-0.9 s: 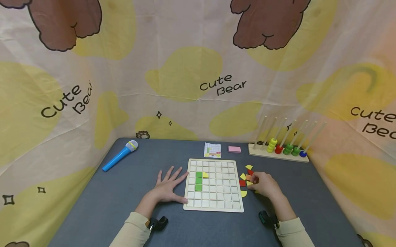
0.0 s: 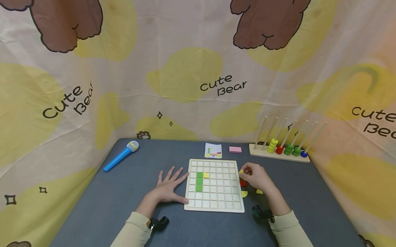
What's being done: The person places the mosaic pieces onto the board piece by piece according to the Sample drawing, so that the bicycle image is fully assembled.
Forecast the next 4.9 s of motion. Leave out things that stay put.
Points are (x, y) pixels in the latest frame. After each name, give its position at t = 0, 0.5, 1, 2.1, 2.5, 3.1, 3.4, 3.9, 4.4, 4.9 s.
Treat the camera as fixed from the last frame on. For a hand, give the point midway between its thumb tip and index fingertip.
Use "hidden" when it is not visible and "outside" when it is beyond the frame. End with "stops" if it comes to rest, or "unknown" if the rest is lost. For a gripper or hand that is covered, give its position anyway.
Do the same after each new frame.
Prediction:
yellow quarter-circle mosaic piece: (241, 172) (231, 173) (220, 177) (202, 187) (197, 190) (191, 194) stops
right hand: (239, 174) (227, 174) (218, 178) (200, 187) (195, 191) (189, 194) (189, 195) (188, 195) (193, 187) (206, 181)

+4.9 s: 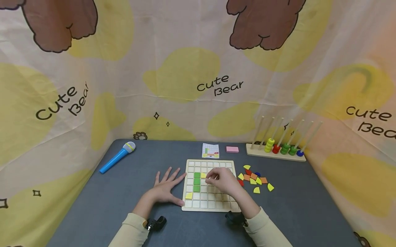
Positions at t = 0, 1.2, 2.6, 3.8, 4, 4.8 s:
yellow quarter-circle mosaic piece: (247, 167) hidden (246, 166) (243, 163) (241, 162) (226, 168)
right hand: (203, 181) (233, 174) (245, 167) (241, 161) (238, 161) (222, 169)

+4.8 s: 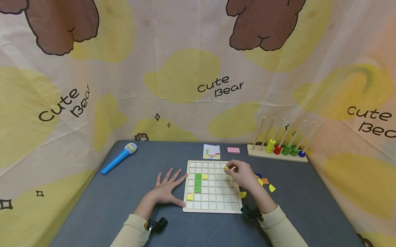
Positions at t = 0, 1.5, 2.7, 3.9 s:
yellow quarter-circle mosaic piece: (226, 169) (198, 190) (196, 197) (197, 197)
right hand: (222, 170) (196, 191) (195, 198) (222, 180)

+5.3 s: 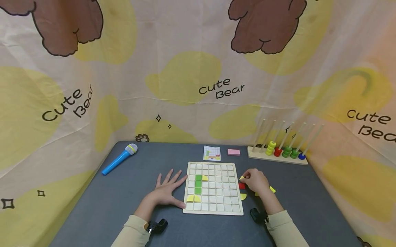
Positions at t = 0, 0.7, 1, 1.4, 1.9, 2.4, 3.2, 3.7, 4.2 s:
yellow quarter-circle mosaic piece: (242, 178) (240, 177) (237, 176) (227, 179) (214, 183) (202, 192) (190, 206) stops
right hand: (240, 180) (239, 179) (232, 178) (223, 182) (210, 186) (201, 194) (189, 205) stops

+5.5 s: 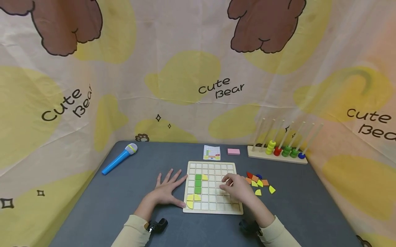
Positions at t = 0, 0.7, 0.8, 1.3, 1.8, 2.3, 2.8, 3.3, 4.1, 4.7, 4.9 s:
yellow quarter-circle mosaic piece: (243, 196) (243, 196) (243, 196) (242, 196) (243, 196) (243, 195) (242, 189) (230, 188) (210, 197) (203, 202) (201, 204)
right hand: (218, 186) (236, 189) (237, 190) (238, 194) (242, 194) (241, 197) (240, 191) (227, 188) (208, 196) (201, 200) (199, 202)

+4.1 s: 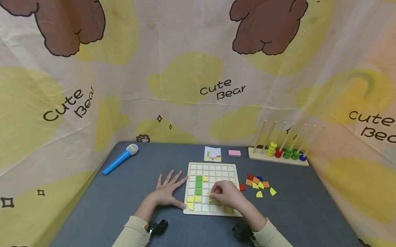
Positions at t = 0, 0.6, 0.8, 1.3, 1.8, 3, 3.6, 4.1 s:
yellow quarter-circle mosaic piece: (211, 199) (204, 203) (202, 205) (199, 207) stops
right hand: (208, 198) (201, 202) (200, 204) (197, 206) (195, 205) (229, 184) (244, 182) (247, 184)

